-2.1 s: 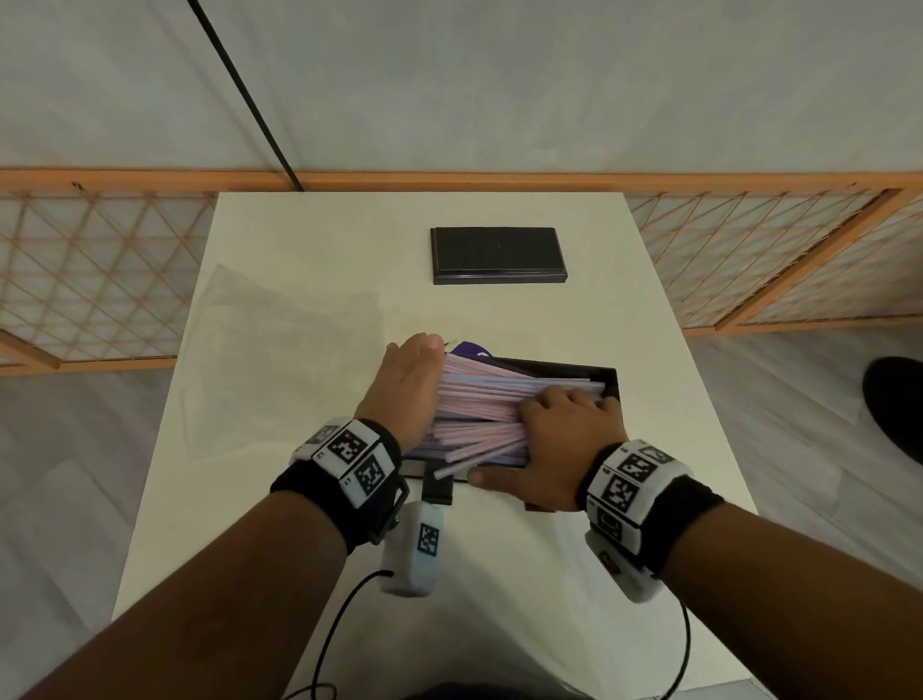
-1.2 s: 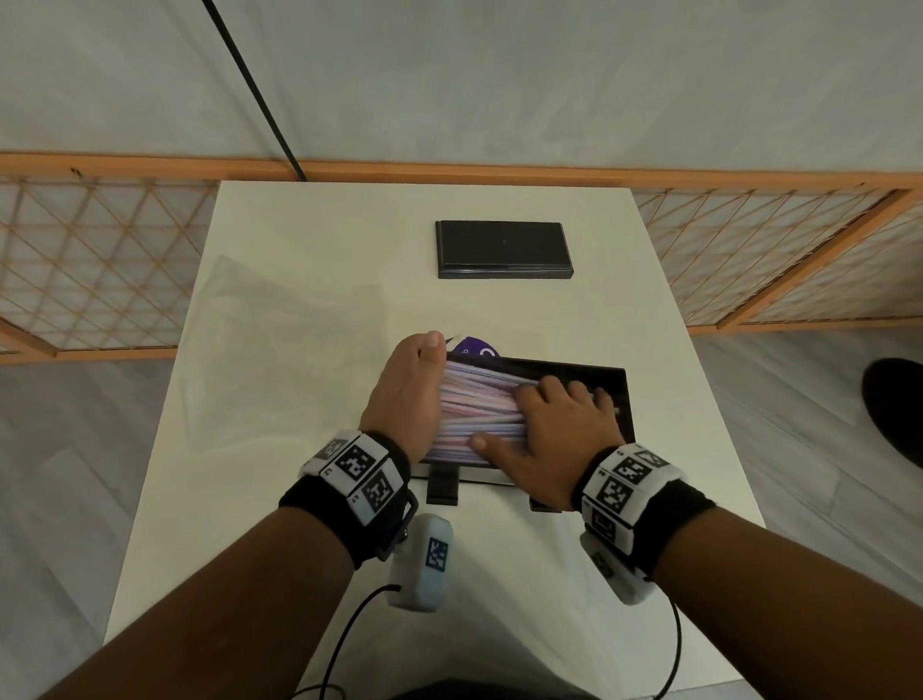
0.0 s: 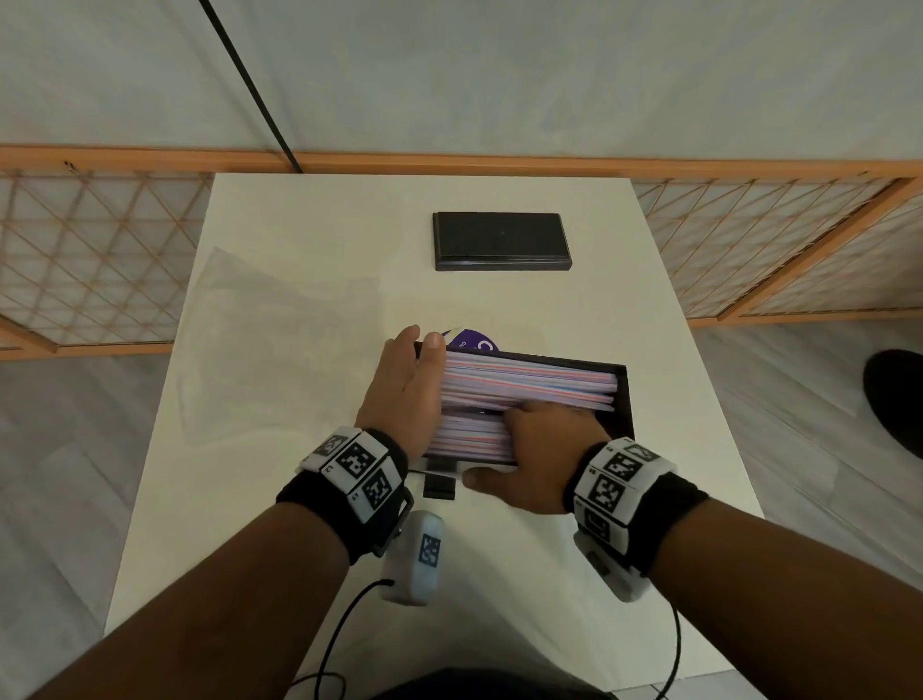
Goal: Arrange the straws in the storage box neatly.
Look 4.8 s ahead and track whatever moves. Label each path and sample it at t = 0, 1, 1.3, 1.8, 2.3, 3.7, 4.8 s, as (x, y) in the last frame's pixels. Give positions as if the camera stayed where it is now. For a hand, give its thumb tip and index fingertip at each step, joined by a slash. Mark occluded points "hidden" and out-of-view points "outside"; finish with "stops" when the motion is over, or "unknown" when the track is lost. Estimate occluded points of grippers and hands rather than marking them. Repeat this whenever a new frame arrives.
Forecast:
bunch of pink and blue straws: (502, 401) (501, 404) (496, 399) (491, 402) (491, 408) (488, 410) (504, 420)
black storage box: (516, 411) (514, 412) (515, 411) (512, 407) (507, 408) (516, 411) (545, 434)
left hand: (437, 328)/(432, 341) (431, 336)/(425, 334) (431, 338)/(422, 330) (433, 337)/(424, 332) (432, 358)/(409, 325) (423, 346)/(415, 333) (495, 479)/(490, 415)
right hand: (461, 475)/(503, 443) (467, 477)/(516, 438) (464, 474)/(498, 412) (453, 469)/(501, 400) (481, 448)/(521, 417) (458, 461)/(502, 395) (492, 491)/(502, 423)

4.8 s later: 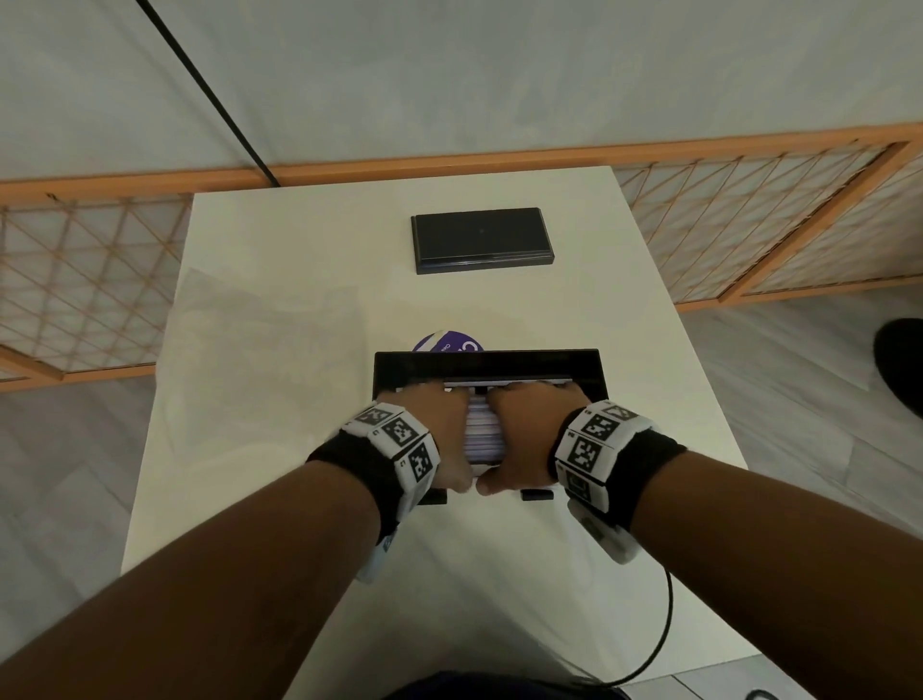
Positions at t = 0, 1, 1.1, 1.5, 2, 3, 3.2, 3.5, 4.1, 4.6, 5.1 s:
bunch of pink and blue straws: (483, 423) (482, 427) (479, 430) (482, 442) stops
left hand: (475, 483)/(470, 418) (472, 492)/(458, 432) (467, 494)/(456, 438) (462, 517)/(459, 461) (486, 513)/(469, 471) (483, 509)/(468, 463) (470, 523)/(453, 478) (474, 526)/(454, 471) (483, 526)/(459, 487) (473, 526)/(451, 479) (474, 526)/(446, 486)
right hand: (472, 495)/(482, 426) (482, 493)/(503, 440) (478, 503)/(500, 447) (483, 514)/(502, 467) (479, 520)/(499, 468) (478, 519)/(506, 467) (480, 513)/(504, 464) (482, 519)/(505, 466) (490, 523)/(516, 476) (485, 523)/(510, 472) (486, 520)/(516, 483)

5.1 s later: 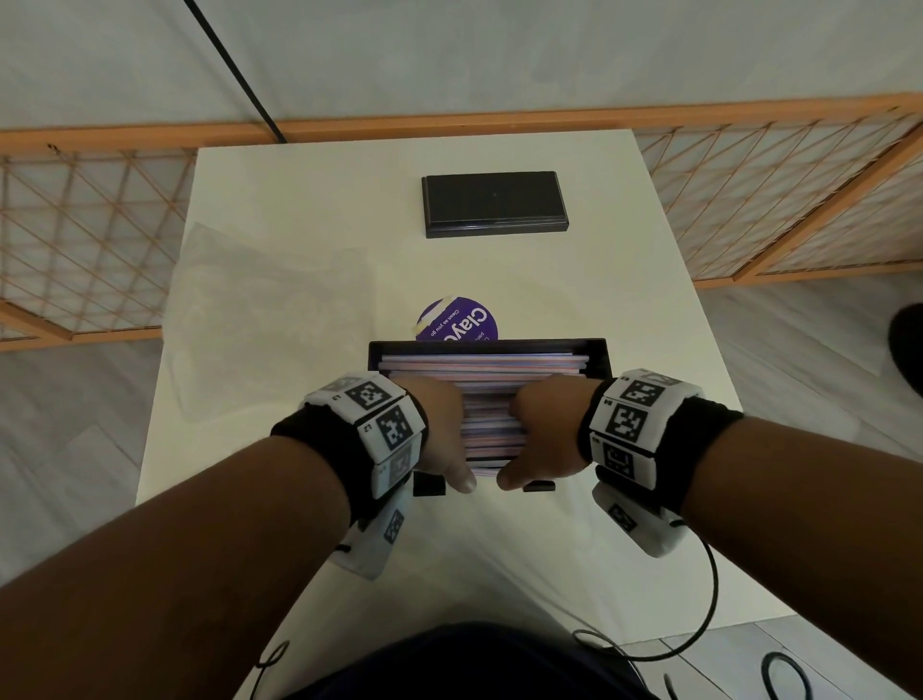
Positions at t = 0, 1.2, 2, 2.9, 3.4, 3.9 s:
left hand: (480, 486)/(452, 447) (468, 488)/(451, 443) (460, 490)/(444, 449) (469, 492)/(457, 450) (464, 483)/(454, 434) (468, 485)/(447, 342)
right hand: (492, 481)/(523, 447) (499, 476)/(530, 451) (510, 480)/(536, 449) (503, 479)/(513, 442) (507, 489)/(515, 449) (489, 494)/(509, 364)

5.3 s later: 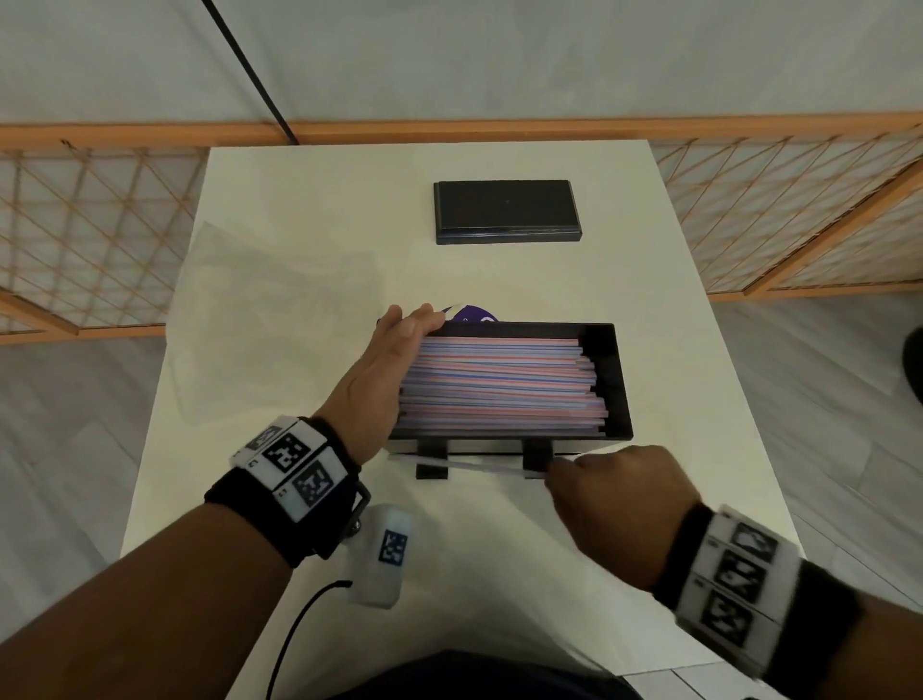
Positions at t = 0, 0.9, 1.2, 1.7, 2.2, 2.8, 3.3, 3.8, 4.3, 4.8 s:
bunch of pink and blue straws: (498, 387) (495, 380) (486, 383) (489, 356) (489, 356) (481, 374) (477, 374) (472, 374) (461, 377) (461, 377)
black storage box: (508, 390) (510, 390) (501, 388) (498, 341) (484, 374) (482, 393) stops
clear plastic bag: (274, 320) (274, 320) (274, 320) (274, 320) (274, 320) (274, 320) (274, 320) (274, 320) (279, 316) (362, 172)
left hand: (405, 322)/(443, 313) (417, 332)/(440, 318) (400, 331)/(398, 301) (360, 295)/(408, 326) (377, 298)/(384, 335) (434, 280)/(443, 330) (458, 320)/(450, 372) (458, 307)/(454, 360) (258, 339)/(190, 328) (311, 188)/(338, 230)
right hand: (598, 513)/(592, 503) (478, 471)/(471, 410) (534, 403)/(540, 362) (629, 301)/(635, 330) (598, 364)/(601, 374) (511, 327)/(512, 343) (505, 344)/(500, 357) (504, 338)/(496, 342) (539, 302)/(537, 310) (412, 248)/(453, 94)

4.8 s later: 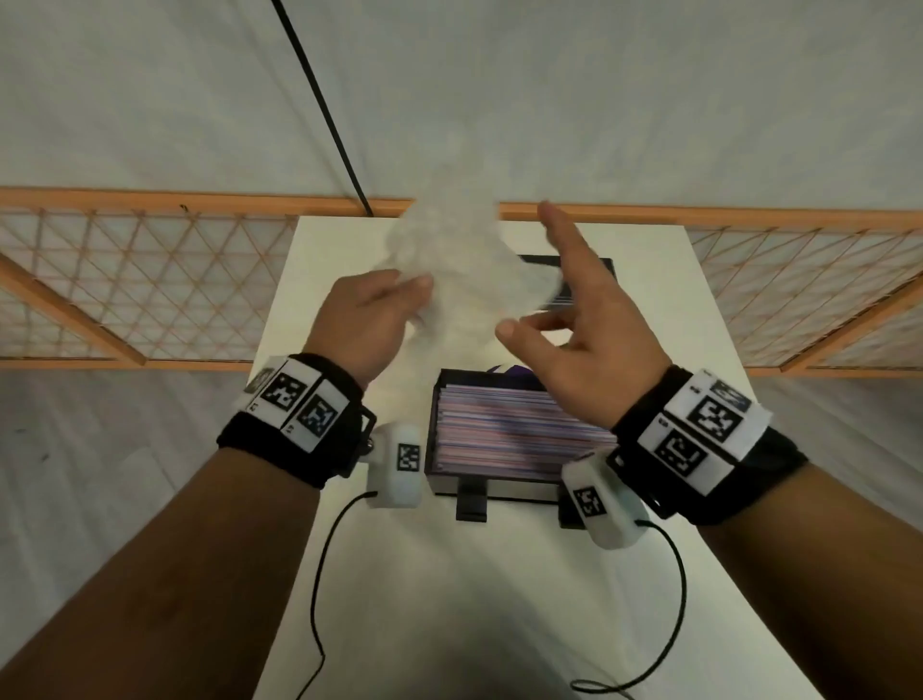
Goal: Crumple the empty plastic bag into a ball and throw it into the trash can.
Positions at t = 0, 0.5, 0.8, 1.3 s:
clear plastic bag: (464, 260) (565, 345) (523, 378) (503, 342)
left hand: (423, 270)/(433, 300) (580, 407)/(523, 242) (504, 425)/(508, 377) (544, 402)/(525, 337)
right hand: (502, 321)/(544, 209) (598, 241)/(605, 315) (559, 263)/(567, 331) (520, 300)/(512, 336)

